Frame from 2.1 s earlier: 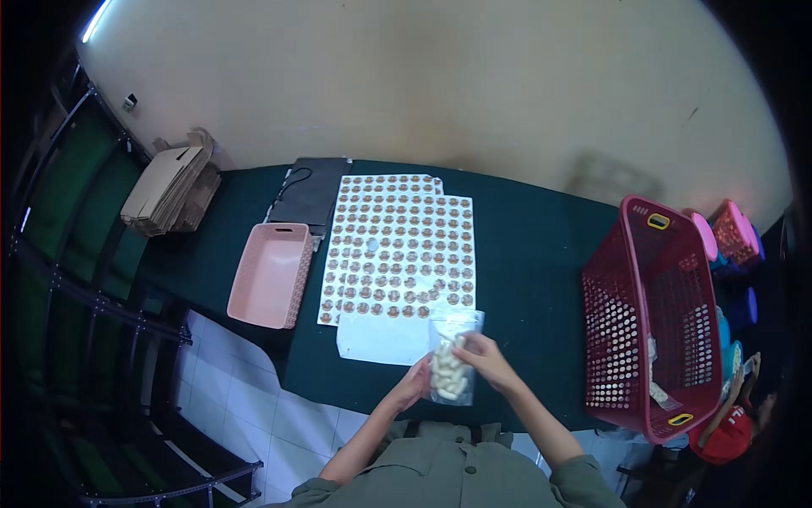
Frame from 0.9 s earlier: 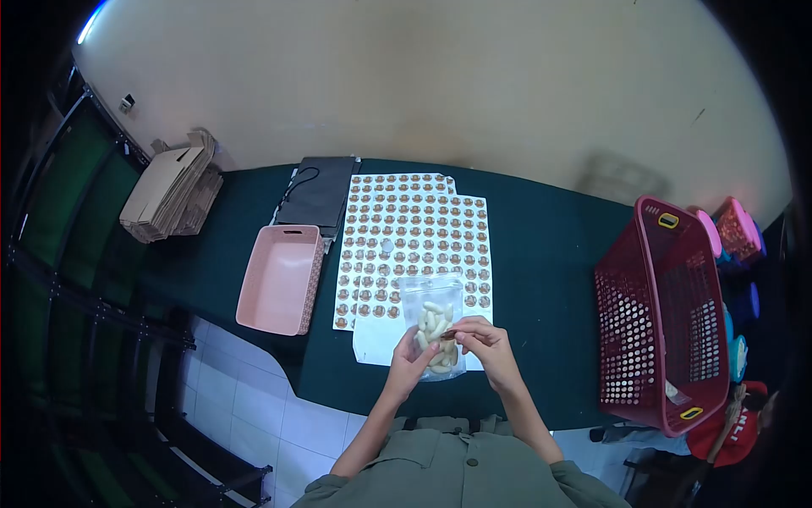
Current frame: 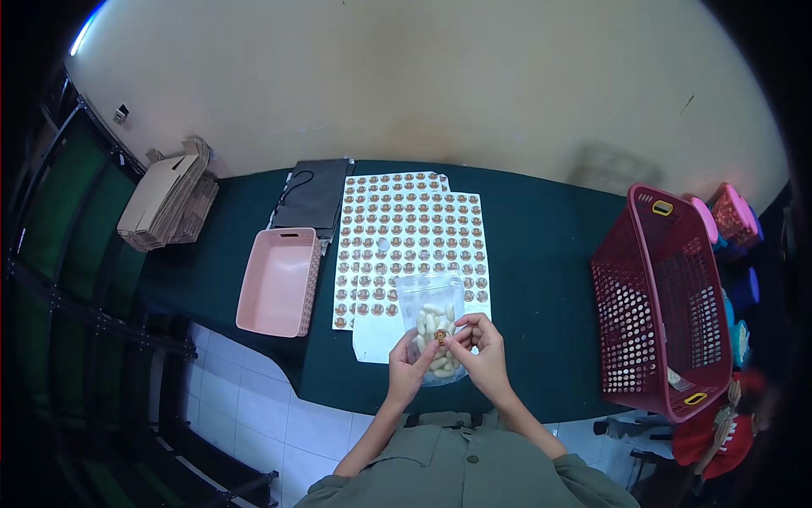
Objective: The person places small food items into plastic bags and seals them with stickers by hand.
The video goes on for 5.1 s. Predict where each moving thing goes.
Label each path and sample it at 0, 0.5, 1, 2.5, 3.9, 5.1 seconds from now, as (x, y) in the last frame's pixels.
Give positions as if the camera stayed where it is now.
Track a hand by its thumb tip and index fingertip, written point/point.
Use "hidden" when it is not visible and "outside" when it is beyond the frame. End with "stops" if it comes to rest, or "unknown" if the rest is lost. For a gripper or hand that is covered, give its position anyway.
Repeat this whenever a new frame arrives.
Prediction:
clear zip bag of white snacks: (434, 326) (430, 332) (447, 333) (458, 331) (462, 336) (439, 336)
round orange sticker: (440, 335) (435, 343) (446, 342) (460, 345) hidden (441, 351)
left hand: (435, 345)/(431, 331) (430, 343)/(430, 333) (442, 344)/(444, 337) (451, 339)/(451, 338) (455, 348)/(457, 340) (415, 319)/(424, 319)
right hand: (447, 342)/(458, 326) (441, 345)/(448, 343) (450, 341)/(454, 337) (460, 351)/(466, 342) (464, 347)/(468, 331) (446, 361)/(463, 326)

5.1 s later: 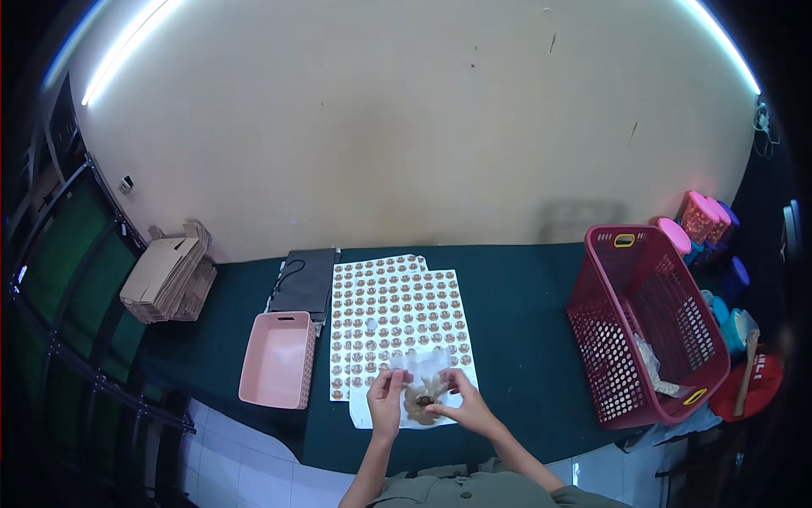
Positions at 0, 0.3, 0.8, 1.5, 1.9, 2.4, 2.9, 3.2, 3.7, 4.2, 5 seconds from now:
clear zip bag of white snacks: (422, 390) (427, 387) (396, 389) (422, 372) (424, 382) (363, 389) (440, 354) (404, 359) (284, 368) stops
round orange sticker: (424, 400) hidden hidden hidden hidden hidden hidden (398, 361) hidden hidden hidden
left hand: (398, 374)/(406, 375) (415, 387)/(416, 385) (378, 367)/(381, 373) (428, 393)/(421, 378) (409, 379)/(412, 376) (339, 355)/(346, 362) (437, 405)/(413, 367) (394, 384)/(397, 373) (282, 396)/(285, 399) (452, 429)/(433, 411) (479, 429)/(463, 409)
right hand: (429, 407)/(441, 377) (437, 387)/(456, 350) (400, 401)/(411, 397) (430, 384)/(434, 386) (427, 382)/(430, 366) (378, 398)/(389, 396) (457, 344)/(448, 339) (443, 363)/(446, 352) (517, 370)/(515, 367) (641, 281)/(642, 280) (648, 300)/(655, 295)

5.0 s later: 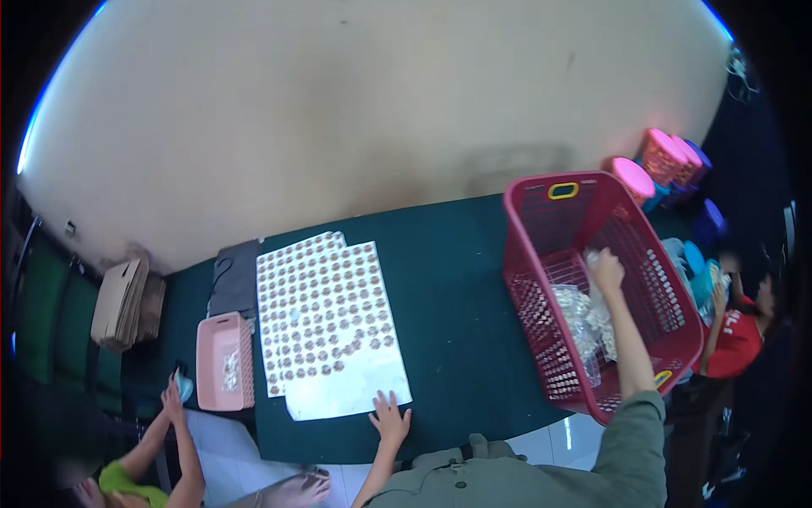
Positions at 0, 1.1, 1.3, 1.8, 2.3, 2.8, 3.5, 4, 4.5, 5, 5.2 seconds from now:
clear zip bag of white snacks: (596, 273) (277, 400) (280, 396) (290, 380) (312, 383) (313, 382) (309, 380) (307, 380) (300, 377) (305, 379) (308, 379)
round orange sticker: hidden (338, 367) (340, 367) (308, 368) (306, 391) (309, 390) (310, 386) (313, 385) (304, 383) (309, 384) (312, 384)
left hand: (409, 413)/(390, 393) (276, 403)/(277, 394) (280, 400)/(282, 392) (289, 385)/(292, 375) (299, 385)/(311, 376) (301, 385)/(310, 375) (313, 390)/(313, 376) stops
right hand: (596, 262)/(604, 257) (338, 370)/(344, 357) (339, 368)/(345, 362) (311, 365)/(316, 362) (309, 389)/(316, 379) (308, 389)/(318, 377) (313, 388)/(320, 375) (314, 383)/(318, 368) (306, 386)/(326, 352) (311, 393)/(324, 382) (313, 391)/(324, 382)

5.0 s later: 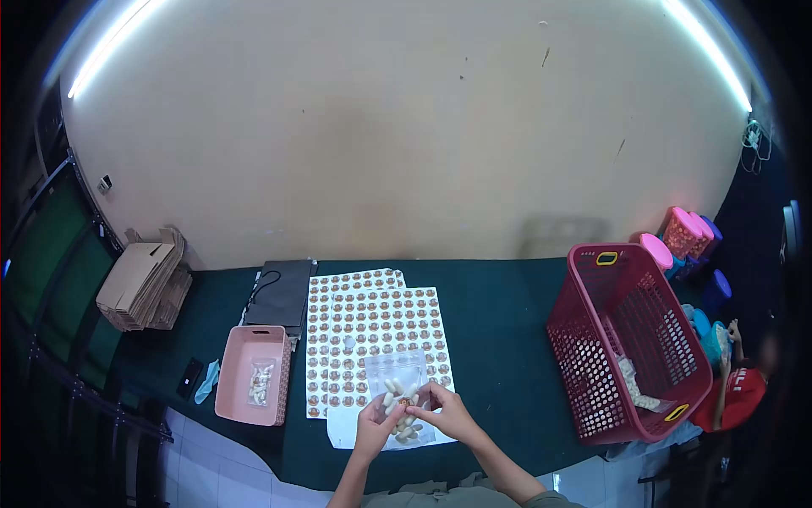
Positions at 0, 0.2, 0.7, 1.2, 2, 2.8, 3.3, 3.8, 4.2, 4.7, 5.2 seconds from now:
clear zip bag of white snacks: (400, 398) (402, 399) (399, 396) (397, 398) (414, 379) (417, 385) (416, 381) (408, 417) (386, 403) (411, 386) (388, 403)
round orange sticker: (403, 403) (406, 404) (406, 402) (408, 405) (422, 390) (421, 391) (422, 393) (409, 428) hidden hidden hidden
left hand: (401, 407)/(400, 395) (402, 409)/(400, 395) (404, 408)/(403, 395) (406, 409)/(403, 397) (415, 396)/(414, 383) (417, 395)/(419, 388) (410, 395)/(412, 383) (404, 392)/(407, 392) (367, 375)/(372, 379) (406, 396)/(405, 389) (382, 388)/(383, 392)
right hand: (408, 411)/(419, 402) (409, 410)/(419, 402) (410, 409)/(420, 401) (411, 413)/(421, 401) (425, 397)/(432, 395) (426, 395)/(433, 392) (427, 392)/(429, 388) (416, 402)/(426, 401) (404, 409)/(411, 409) (416, 404)/(423, 388) (399, 411)/(410, 410)

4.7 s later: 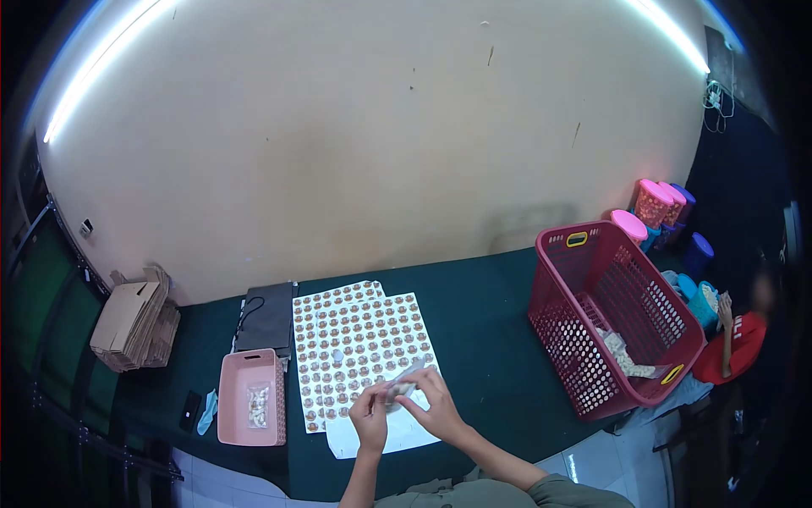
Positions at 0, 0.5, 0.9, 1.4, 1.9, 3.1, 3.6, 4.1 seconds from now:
clear zip bag of white snacks: (400, 387) (381, 407) (379, 405) (420, 365) (401, 381) (255, 402) stops
left hand: (392, 392)/(390, 387) (368, 388)/(369, 392) (353, 379)/(356, 380) (410, 420)/(383, 388) (371, 406)/(369, 396) (280, 424)/(282, 420) (343, 426)/(339, 423) (361, 426)/(356, 421)
right hand: (401, 398)/(405, 382) (386, 407)/(396, 405) (392, 401)/(400, 401) (437, 358)/(432, 360) (421, 379)/(420, 371) (567, 266)/(564, 264) (579, 310)/(579, 307) (582, 311)/(584, 309)

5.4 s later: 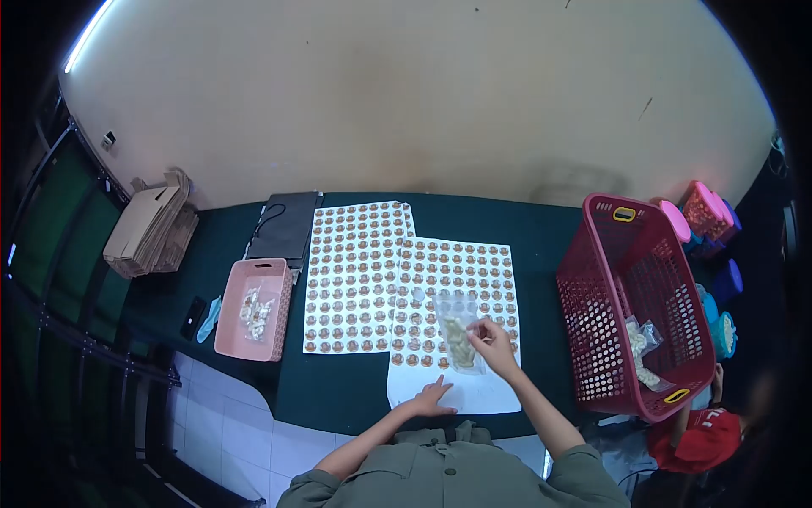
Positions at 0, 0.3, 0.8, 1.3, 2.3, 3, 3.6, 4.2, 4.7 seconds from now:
clear zip bag of white snacks: (459, 335) (421, 342) (371, 349) (388, 340) (413, 332) (413, 332) (418, 328) (422, 319) (428, 322)
round orange sticker: (443, 362) (443, 362) (443, 362) (445, 353) (413, 342) (413, 339) hidden hidden hidden
left hand: (454, 415)/(451, 384) (442, 372)/(427, 345) (362, 351)/(374, 344) (396, 352)/(395, 344) (403, 338)/(414, 337) (409, 346)/(415, 339) (412, 337)/(414, 331) (415, 326)/(420, 323) (425, 340)/(424, 327)
right hand: (470, 337)/(470, 332) (429, 360)/(425, 349) (444, 369)/(451, 360) (443, 356)/(448, 354) (422, 343)/(432, 331) (427, 333)/(444, 323) (420, 344)/(427, 337) (427, 328)/(426, 325) (432, 328)/(430, 327)

